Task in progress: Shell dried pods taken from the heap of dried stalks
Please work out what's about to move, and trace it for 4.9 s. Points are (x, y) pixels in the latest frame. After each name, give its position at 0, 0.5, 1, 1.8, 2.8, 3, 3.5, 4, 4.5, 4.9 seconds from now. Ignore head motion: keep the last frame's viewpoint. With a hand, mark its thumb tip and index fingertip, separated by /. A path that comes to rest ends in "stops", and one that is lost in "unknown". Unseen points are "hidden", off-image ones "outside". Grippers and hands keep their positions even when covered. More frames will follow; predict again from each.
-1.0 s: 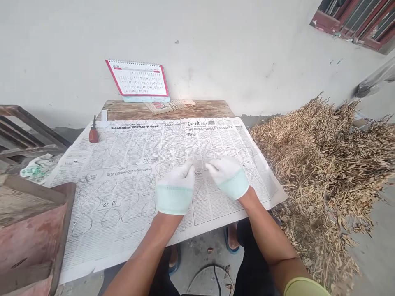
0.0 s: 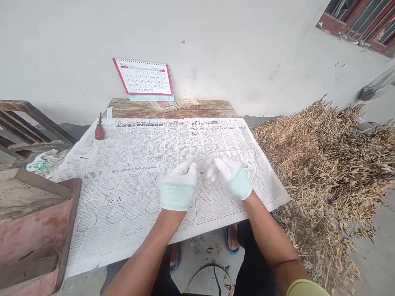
small thin translucent piece: (202, 169) (207, 166) (206, 167) (211, 167) (204, 166) (205, 166) (197, 163) (199, 164) (206, 165) (204, 168)
left hand: (193, 164)/(197, 163) (199, 167)/(205, 172) (200, 170)/(204, 179) (205, 173)/(208, 181) (200, 166)/(203, 173) (201, 166)/(203, 164) (193, 157)/(196, 153) (196, 162)/(191, 153) (202, 168)/(207, 162) (199, 172)/(203, 166)
right hand: (212, 159)/(208, 173) (211, 164)/(211, 170) (209, 164)/(212, 173) (211, 167)/(215, 175) (208, 165)/(208, 173) (210, 164)/(211, 175) (204, 169)/(202, 180) (208, 169)/(210, 178) (211, 165)/(207, 172) (205, 172)/(203, 179)

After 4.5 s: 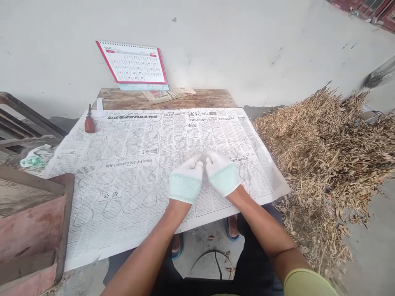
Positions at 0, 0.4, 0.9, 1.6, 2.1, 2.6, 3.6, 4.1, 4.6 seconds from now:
small thin translucent piece: (204, 158) (202, 161) (202, 160) (196, 158) (190, 159) (185, 160) (188, 159) (196, 160) (208, 159)
left hand: (200, 161)/(205, 155) (197, 165)/(201, 159) (198, 161)/(199, 155) (186, 145)/(199, 144) (179, 141)/(195, 162) (163, 140)/(185, 158) (170, 145)/(196, 159) (193, 150)/(199, 153) (198, 159)/(200, 166)
right hand: (209, 158)/(206, 165) (203, 165)/(202, 172) (206, 162)/(204, 171) (203, 164)/(201, 174) (197, 169)/(197, 180) (190, 182)/(191, 182) (191, 182)/(201, 188) (201, 168)/(204, 175) (215, 151)/(215, 164)

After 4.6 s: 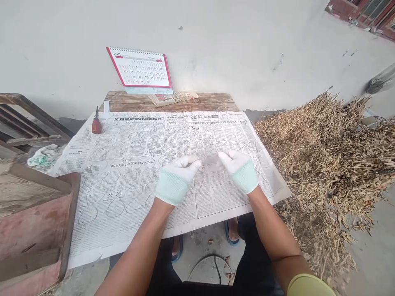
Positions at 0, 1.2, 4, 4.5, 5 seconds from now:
small thin translucent piece: (210, 161) (211, 167) (181, 151) (185, 152) (190, 153)
left hand: (200, 161)/(203, 168) (208, 170)/(212, 170) (178, 155)/(178, 150) unknown

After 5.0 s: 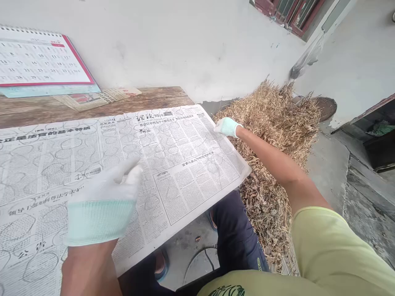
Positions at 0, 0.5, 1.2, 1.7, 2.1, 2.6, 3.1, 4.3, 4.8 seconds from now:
small thin translucent piece: (141, 161) (193, 164) (170, 164) (170, 156) (175, 155) (171, 157) (168, 161) (174, 179) (177, 191)
left hand: (138, 166)/(136, 159) (189, 168)/(192, 163) (165, 165)/(168, 173) (163, 159)/(162, 149) (170, 160)/(168, 154) (164, 159)/(161, 154) (161, 161)/(166, 162) (169, 191)/(173, 199) unknown
right hand: (214, 131)/(218, 135) (200, 134)/(202, 140) (172, 157)/(164, 160) (178, 148)/(170, 143) (180, 149)/(170, 144) (178, 154)/(166, 150) (173, 158)/(164, 160) (174, 166)/(180, 179) (184, 157)/(201, 169)

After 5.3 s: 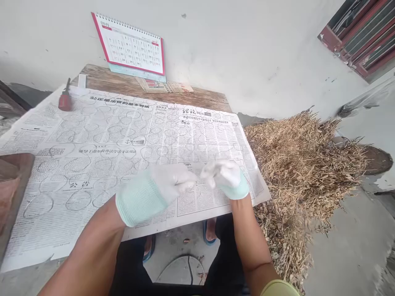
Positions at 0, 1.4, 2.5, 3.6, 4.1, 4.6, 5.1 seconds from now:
small thin translucent piece: (201, 174) (210, 158) (199, 158) (205, 162) (209, 165) (207, 159) (205, 160)
right hand: (219, 167)/(209, 176) (230, 156)/(218, 170) (233, 147)/(214, 159) (211, 163)/(203, 158) (216, 161)/(207, 154) (213, 154)/(207, 153) (210, 154)/(204, 170)

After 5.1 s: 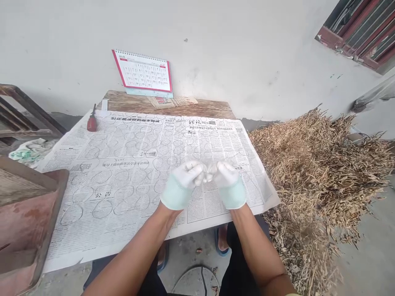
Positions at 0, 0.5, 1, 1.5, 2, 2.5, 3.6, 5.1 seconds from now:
right hand: (214, 161)/(210, 176) (213, 165)/(214, 178) (213, 172)/(220, 183) (218, 162)/(219, 177) (219, 160)/(217, 175) (211, 166)/(211, 180) (211, 166)/(207, 179) (207, 173)/(207, 181)

